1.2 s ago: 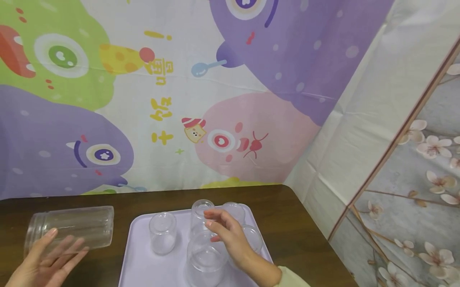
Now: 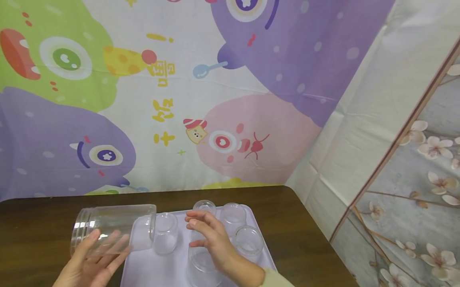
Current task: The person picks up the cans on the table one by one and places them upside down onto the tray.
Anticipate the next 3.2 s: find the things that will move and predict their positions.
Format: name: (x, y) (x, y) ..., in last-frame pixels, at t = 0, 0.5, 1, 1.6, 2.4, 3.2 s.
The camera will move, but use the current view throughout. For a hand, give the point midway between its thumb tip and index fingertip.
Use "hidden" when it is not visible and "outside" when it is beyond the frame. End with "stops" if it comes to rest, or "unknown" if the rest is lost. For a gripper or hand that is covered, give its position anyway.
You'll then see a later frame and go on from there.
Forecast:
large clear plastic jar: (115, 230) (129, 229) (139, 230) (147, 230) (155, 231) (161, 234)
left hand: (101, 229) (115, 227) (126, 227) (132, 227) (138, 229) (140, 232)

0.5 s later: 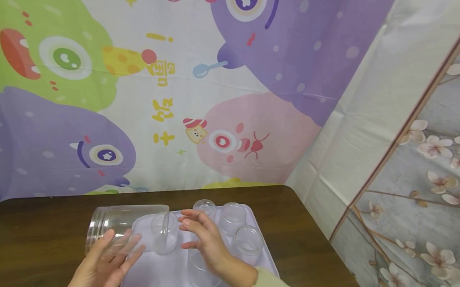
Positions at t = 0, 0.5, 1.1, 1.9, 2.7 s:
large clear plastic jar: (129, 229) (140, 229) (147, 230) (155, 230) (162, 233)
left hand: (115, 227) (126, 227) (132, 227) (138, 228) (140, 231)

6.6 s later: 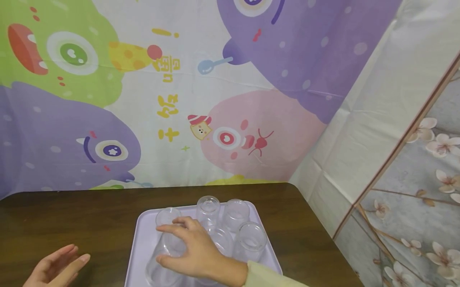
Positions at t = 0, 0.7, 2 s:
right hand: (159, 237) (156, 240) (152, 245)

